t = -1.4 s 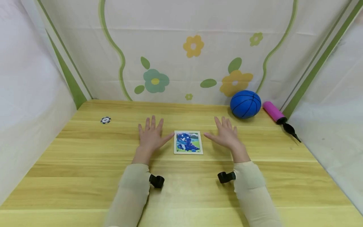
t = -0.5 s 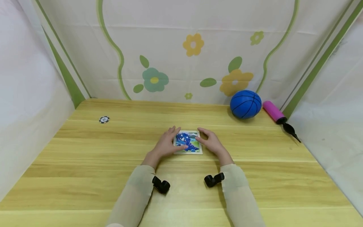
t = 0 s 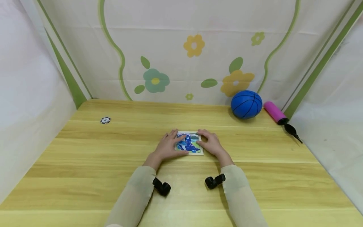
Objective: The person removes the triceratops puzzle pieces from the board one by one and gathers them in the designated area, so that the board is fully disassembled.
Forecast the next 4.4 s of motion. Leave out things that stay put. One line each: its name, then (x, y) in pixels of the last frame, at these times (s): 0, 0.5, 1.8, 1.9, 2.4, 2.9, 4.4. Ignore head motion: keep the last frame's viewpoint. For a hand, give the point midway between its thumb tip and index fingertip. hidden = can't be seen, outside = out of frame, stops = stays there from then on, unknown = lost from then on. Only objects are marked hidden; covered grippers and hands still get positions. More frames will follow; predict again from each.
puzzle piece with sky and mountain: (195, 136) (195, 136) (195, 135) (195, 135) (195, 134) (200, 133) (249, 133)
right hand: (197, 137) (197, 137) (198, 136) (198, 135) (197, 135) (203, 132) (253, 133)

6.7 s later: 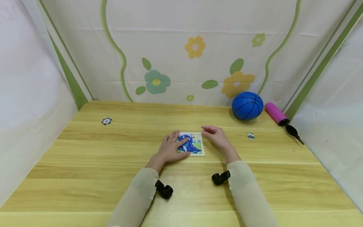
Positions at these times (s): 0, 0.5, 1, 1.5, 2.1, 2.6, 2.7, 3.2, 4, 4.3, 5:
blue and white puzzle piece: (188, 136) (188, 136) (188, 136) (188, 136) (189, 136) (188, 136) (188, 136) (189, 135) (217, 129) (234, 127) (241, 132)
right hand: (202, 130) (194, 137) (193, 139) (192, 139) (192, 138) (191, 136) (191, 137) (192, 136) (221, 129) (238, 128) (247, 133)

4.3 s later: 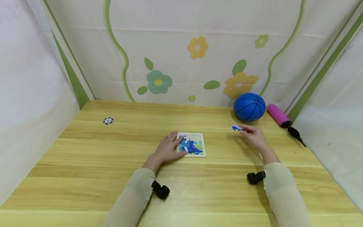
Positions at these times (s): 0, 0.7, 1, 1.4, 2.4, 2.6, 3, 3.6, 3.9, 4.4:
blue and white puzzle piece: (236, 128) (243, 134) (240, 135) stops
right hand: (240, 129) (248, 134) (245, 135) (245, 135) (242, 130) (232, 127) (212, 126) (192, 133) (189, 137) (187, 140)

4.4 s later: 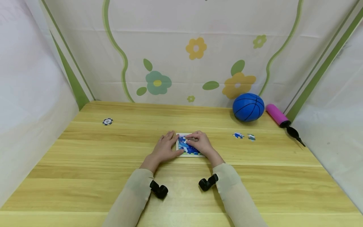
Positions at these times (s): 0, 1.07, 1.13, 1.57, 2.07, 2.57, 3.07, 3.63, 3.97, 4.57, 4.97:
blue and white corner puzzle piece: (181, 138) (181, 137) (181, 137) (182, 137) (182, 137) (189, 133) (214, 128) (229, 129) (227, 132) (224, 134) (224, 134)
right hand: (186, 140) (184, 141) (184, 141) (184, 139) (183, 137) (191, 133) (216, 128) (232, 130) (230, 132) stops

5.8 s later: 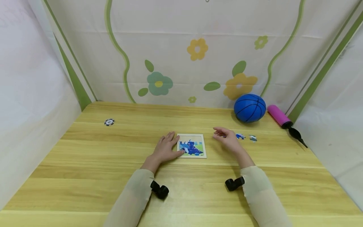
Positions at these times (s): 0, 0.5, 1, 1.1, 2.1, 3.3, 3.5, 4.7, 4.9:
green and light blue puzzle piece: (199, 146) (199, 146) (199, 146) (199, 146) (199, 145) (202, 141) (212, 138) (259, 146) (258, 146)
right hand: (214, 133) (202, 144) (200, 146) (200, 146) (200, 146) (206, 141) (215, 139) (264, 147) (264, 147)

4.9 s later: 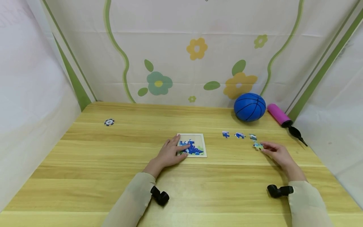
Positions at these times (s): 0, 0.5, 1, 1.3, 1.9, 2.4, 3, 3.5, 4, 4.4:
right hand: (264, 147) (262, 147) (264, 145) (260, 139) (225, 132) (201, 138) (194, 144) stops

